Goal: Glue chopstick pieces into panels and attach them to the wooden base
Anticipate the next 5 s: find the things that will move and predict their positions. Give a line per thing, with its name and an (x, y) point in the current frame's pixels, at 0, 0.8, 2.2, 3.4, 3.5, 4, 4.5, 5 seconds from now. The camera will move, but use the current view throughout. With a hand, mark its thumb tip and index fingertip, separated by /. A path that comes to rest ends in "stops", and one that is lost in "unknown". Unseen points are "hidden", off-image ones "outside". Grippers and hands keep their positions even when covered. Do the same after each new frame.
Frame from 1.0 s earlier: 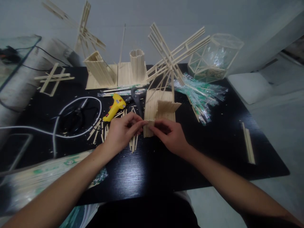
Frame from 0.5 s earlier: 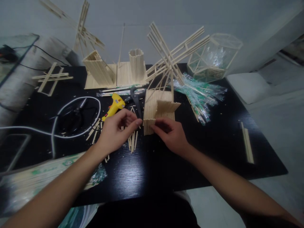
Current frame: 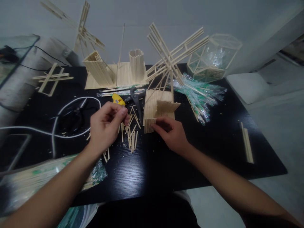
left hand: (127, 111)/(125, 115) (140, 124)/(140, 126) (143, 129)/(146, 130) (143, 130)/(145, 130) (143, 130)/(144, 130) (145, 131)/(145, 126) stops
right hand: (151, 126)/(153, 124) (150, 127)/(151, 125) (147, 129)/(146, 130) stops

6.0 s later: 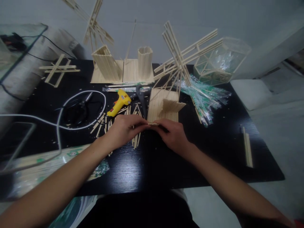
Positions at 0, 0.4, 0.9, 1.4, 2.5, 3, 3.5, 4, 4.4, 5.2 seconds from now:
small chopstick panel: (153, 124) (153, 124) (153, 127) (154, 128) (155, 130) (153, 133) stops
left hand: (149, 127)/(148, 126) (150, 127)/(148, 126) (146, 118)/(147, 112) (151, 145)/(154, 116) (143, 124)/(145, 116) (132, 107)/(130, 108) (135, 110)/(129, 107) (137, 113)/(132, 111) (134, 107)/(131, 105) (119, 105)/(115, 102)
right hand: (152, 126)/(150, 126) (152, 127)/(150, 126) (152, 125)/(152, 122) (154, 126)/(151, 121) (154, 126)/(150, 124) (152, 131)/(151, 130) (151, 133)/(151, 132) (151, 133)/(151, 133) (150, 133)/(152, 134) (151, 133)/(152, 131)

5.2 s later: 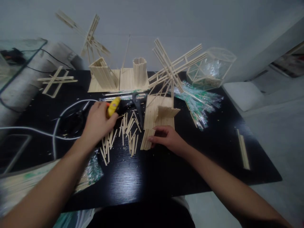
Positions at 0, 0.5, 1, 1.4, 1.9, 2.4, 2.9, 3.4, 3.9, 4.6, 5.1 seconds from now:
small chopstick panel: (147, 139) (150, 139) (166, 131) (166, 131) (166, 131) (168, 130) (168, 129) (168, 130) (175, 130) (182, 117) (180, 116)
yellow hot glue gun: (113, 106) (114, 106) (130, 119) (132, 120) (132, 120) (132, 122) (135, 124) (131, 121) (126, 113) (124, 111) (123, 110)
left hand: (116, 113)/(112, 110) (123, 111)/(123, 115) (128, 123)/(131, 132) (131, 124)/(131, 135) (132, 124)/(128, 137) (130, 126)/(126, 138) (134, 129)/(127, 140) (130, 126)/(126, 137) (130, 117)/(130, 126) stops
right hand: (147, 140)/(149, 138) (155, 141)/(158, 133) (168, 136)/(172, 130) (169, 135)/(170, 130) (168, 135)/(169, 131) (169, 134)/(170, 129) (170, 133)/(170, 129) (170, 134)/(170, 129) (176, 131)/(177, 129) (181, 120)/(185, 114) (178, 119)/(185, 113)

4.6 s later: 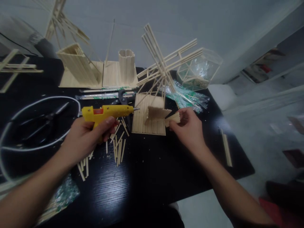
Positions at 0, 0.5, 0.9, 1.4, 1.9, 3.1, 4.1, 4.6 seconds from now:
right hand: (172, 122)/(177, 116) (169, 121)/(177, 115) (169, 120)/(177, 112) (166, 119)/(174, 110) (161, 124)/(170, 110) (170, 121)/(172, 118) stops

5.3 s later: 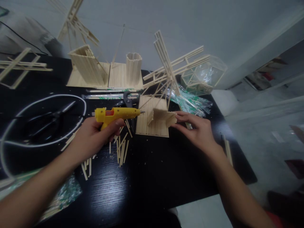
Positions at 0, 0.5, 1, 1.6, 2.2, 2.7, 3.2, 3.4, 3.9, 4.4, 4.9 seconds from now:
small chopstick panel: (171, 120) (171, 120) (171, 119) (171, 119) (171, 119) (171, 120) (173, 133) (173, 133) (173, 133) (175, 137) (174, 142)
yellow hot glue gun: (115, 115) (116, 115) (116, 115) (115, 114) (116, 114) (116, 114) (115, 114) (115, 114) (114, 113) (111, 112) (109, 110)
chopstick windmill model on wooden base: (153, 113) (153, 113) (153, 113) (153, 113) (153, 113) (153, 113) (155, 122) (155, 122) (155, 122) (159, 125) (161, 128)
left hand: (120, 122)/(118, 130) (120, 122)/(118, 130) (120, 122)/(119, 130) (119, 121)/(119, 130) (121, 121)/(118, 130) (120, 121)/(119, 129) (121, 121)/(118, 130) (120, 120)/(117, 130) (120, 119)/(118, 130) (117, 118)/(115, 129) (116, 116)/(115, 125)
right hand: (174, 125)/(175, 121) (174, 125)/(175, 121) (174, 125)/(175, 121) (172, 126)/(174, 114) (172, 126)/(177, 116) (172, 128)/(177, 114) (182, 131)/(184, 122) (181, 125)/(183, 117) (172, 125)/(168, 123) (177, 131)/(175, 129) (176, 139)/(175, 135)

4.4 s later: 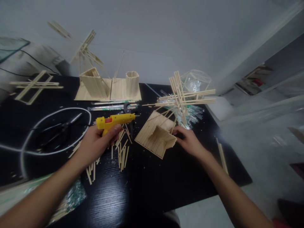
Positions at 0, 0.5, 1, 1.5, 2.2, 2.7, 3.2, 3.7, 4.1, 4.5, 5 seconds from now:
small chopstick panel: (170, 142) (169, 146) (157, 140) (150, 132) (147, 128) (147, 127) (147, 127) (148, 127) (148, 127) (149, 127) (151, 132)
yellow hot glue gun: (114, 121) (112, 120) (111, 125) (132, 147) (128, 142) stops
chopstick windmill model on wooden base: (156, 131) (158, 134) (162, 131) (161, 127) (157, 127) (157, 127) (157, 126) (157, 127) (157, 126) (157, 126) (160, 127)
left hand: (119, 126)/(117, 136) (118, 125)/(117, 132) (118, 131)/(116, 130) (132, 153)/(129, 154) (131, 147)/(129, 144) (131, 146)/(128, 146) (132, 146)/(127, 147) (133, 146)/(125, 149) (133, 147)/(124, 150) stops
right hand: (172, 137)/(170, 135) (172, 144)/(171, 140) (161, 144)/(166, 144) (157, 137)/(159, 139) (158, 131)/(159, 137) (158, 131)/(159, 138) (158, 131)/(159, 137) (159, 131)/(160, 137) (159, 131)/(160, 137) (160, 131)/(161, 137) (163, 134)/(163, 140)

